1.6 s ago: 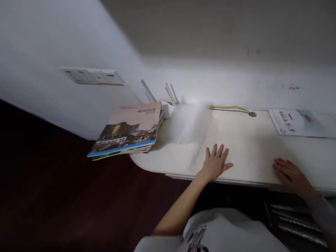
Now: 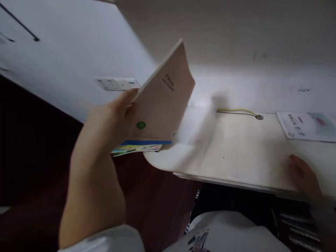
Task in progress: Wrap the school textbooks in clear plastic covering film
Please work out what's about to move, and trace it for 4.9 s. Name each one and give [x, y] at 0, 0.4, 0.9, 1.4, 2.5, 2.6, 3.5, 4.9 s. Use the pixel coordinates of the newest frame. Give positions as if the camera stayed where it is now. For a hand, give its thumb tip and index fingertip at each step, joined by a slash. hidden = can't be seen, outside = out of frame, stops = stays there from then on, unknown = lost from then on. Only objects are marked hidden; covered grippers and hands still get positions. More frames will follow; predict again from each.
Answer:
pink history textbook: [160, 98] [220, 134] [219, 144] [220, 145] [220, 145] [221, 146] [218, 147] [228, 143]
left hand: [134, 109]/[135, 94] [199, 139]/[199, 129] [202, 146]/[201, 140] [206, 161]/[204, 149] [216, 166]/[222, 151] [213, 162]/[216, 149] [194, 161]/[195, 158] [243, 167]/[255, 154]
right hand: [290, 166]/[288, 157] [280, 170]/[278, 160] [280, 169]/[278, 160] [281, 170]/[280, 161] [281, 169]/[280, 161] [281, 168]/[280, 160] [230, 178]/[227, 169] [262, 165]/[261, 155]

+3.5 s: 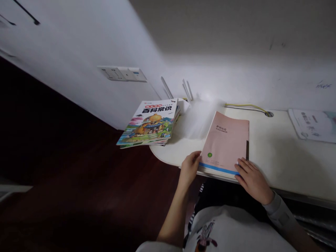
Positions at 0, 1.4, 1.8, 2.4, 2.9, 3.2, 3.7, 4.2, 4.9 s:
pink history textbook: [227, 145] [235, 142] [237, 145] [238, 146] [239, 146] [239, 147] stops
clear plastic book cover: [256, 150] [251, 144] [253, 148] [253, 149] [254, 149] [254, 149] [254, 149] [252, 150] [251, 149]
left hand: [200, 156]/[201, 153] [252, 166]/[266, 154] [269, 173]/[276, 163] [277, 185]/[277, 165] [280, 186]/[279, 165] [280, 187]/[279, 166] [287, 195]/[283, 169] [292, 199]/[285, 173] [267, 135]/[268, 136]
right hand: [237, 176]/[234, 167] [271, 165]/[270, 155] [280, 176]/[285, 166] [287, 174]/[282, 167] [290, 173]/[283, 171] [296, 173]/[289, 170] [292, 173]/[288, 165] [288, 172]/[286, 164] [282, 172]/[282, 164]

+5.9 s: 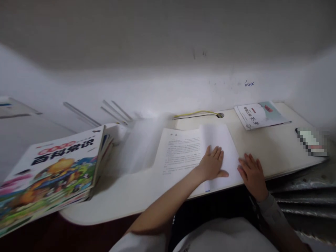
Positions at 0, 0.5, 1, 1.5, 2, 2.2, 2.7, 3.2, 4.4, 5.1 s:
pink history textbook: [202, 158] [202, 159] [205, 157] [206, 156] [207, 156] [208, 156] [209, 157] [210, 158] [186, 160] [237, 148]
clear plastic book cover: [208, 156] [209, 156] [209, 156] [210, 155] [210, 156] [210, 155] [211, 156] [211, 157] [192, 162] [203, 155]
left hand: [230, 176]/[223, 154] [234, 178]/[230, 154] [239, 177]/[236, 152] [233, 175]/[226, 152] [238, 175]/[231, 153] [238, 173]/[232, 151] [241, 174]/[235, 152] [244, 175]/[236, 152] [165, 158]/[167, 163] [150, 173]/[152, 177]

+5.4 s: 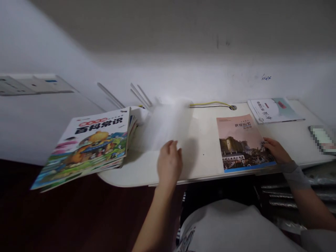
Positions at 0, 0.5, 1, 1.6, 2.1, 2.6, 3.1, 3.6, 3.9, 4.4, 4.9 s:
left hand: [181, 149]/[179, 142] [229, 161]/[225, 148] [229, 160]/[227, 149] [229, 160]/[227, 148] [255, 169]/[253, 153] [244, 151]/[240, 139] [236, 150]/[237, 141] [240, 155]/[237, 143] [221, 142]/[216, 133] [207, 158]/[200, 146] [198, 155]/[200, 150]
right hand: [262, 145]/[257, 140] [269, 144]/[267, 140] [257, 150]/[261, 141] [255, 149]/[258, 140] [257, 171]/[263, 158] [244, 170]/[245, 156] [245, 164]/[243, 152] [241, 167]/[246, 155] [229, 176]/[227, 171] [217, 160]/[215, 147] [207, 163]/[206, 149]

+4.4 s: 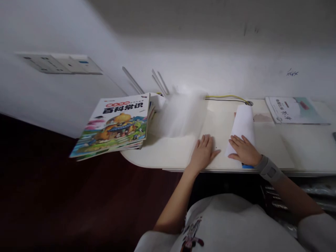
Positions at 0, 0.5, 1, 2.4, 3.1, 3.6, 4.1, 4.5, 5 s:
pink history textbook: [257, 139] [254, 139] [251, 140] [248, 142] [248, 141] [247, 141] [246, 141] [245, 141] [243, 141]
clear plastic book cover: [231, 139] [232, 139] [233, 140] [235, 141] [238, 140] stops
left hand: [219, 151]/[213, 138] [211, 147]/[213, 143] [214, 150]/[213, 141] [217, 155]/[215, 143] [217, 154]/[215, 144] [230, 159]/[225, 142] [230, 159]/[226, 144] [226, 159]/[224, 144] [229, 156]/[225, 141]
right hand: [229, 155]/[228, 141] [219, 156]/[219, 142] [214, 159]/[213, 153] [215, 122]/[214, 114] [216, 124]/[216, 116] [233, 140]/[236, 127] [233, 141]/[235, 127] [233, 142]/[233, 130] [234, 143]/[235, 129]

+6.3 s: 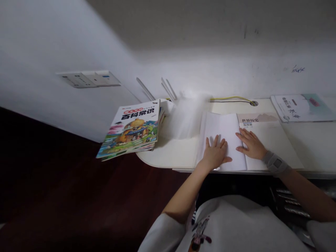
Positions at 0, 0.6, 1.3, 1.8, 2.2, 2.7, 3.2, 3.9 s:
pink history textbook: [243, 141] [243, 141] [248, 146] [254, 149] [249, 148] [245, 143] [243, 138] [240, 140]
clear plastic book cover: [243, 141] [243, 141] [248, 146] [254, 149] [249, 148] [245, 143] [243, 138] [240, 140]
left hand: [232, 158]/[228, 142] [224, 152]/[222, 138] [238, 132]/[232, 117] [246, 150]/[242, 130] [248, 157]/[240, 140] [249, 145]/[244, 131] [237, 140]/[238, 130] [235, 145]/[231, 134]
right hand: [237, 148]/[236, 134] [236, 152]/[233, 138] [244, 150]/[237, 137] [285, 137]/[276, 131] [283, 141]/[279, 136] [272, 134]/[273, 130] [251, 140]/[249, 132] [257, 145]/[254, 136]

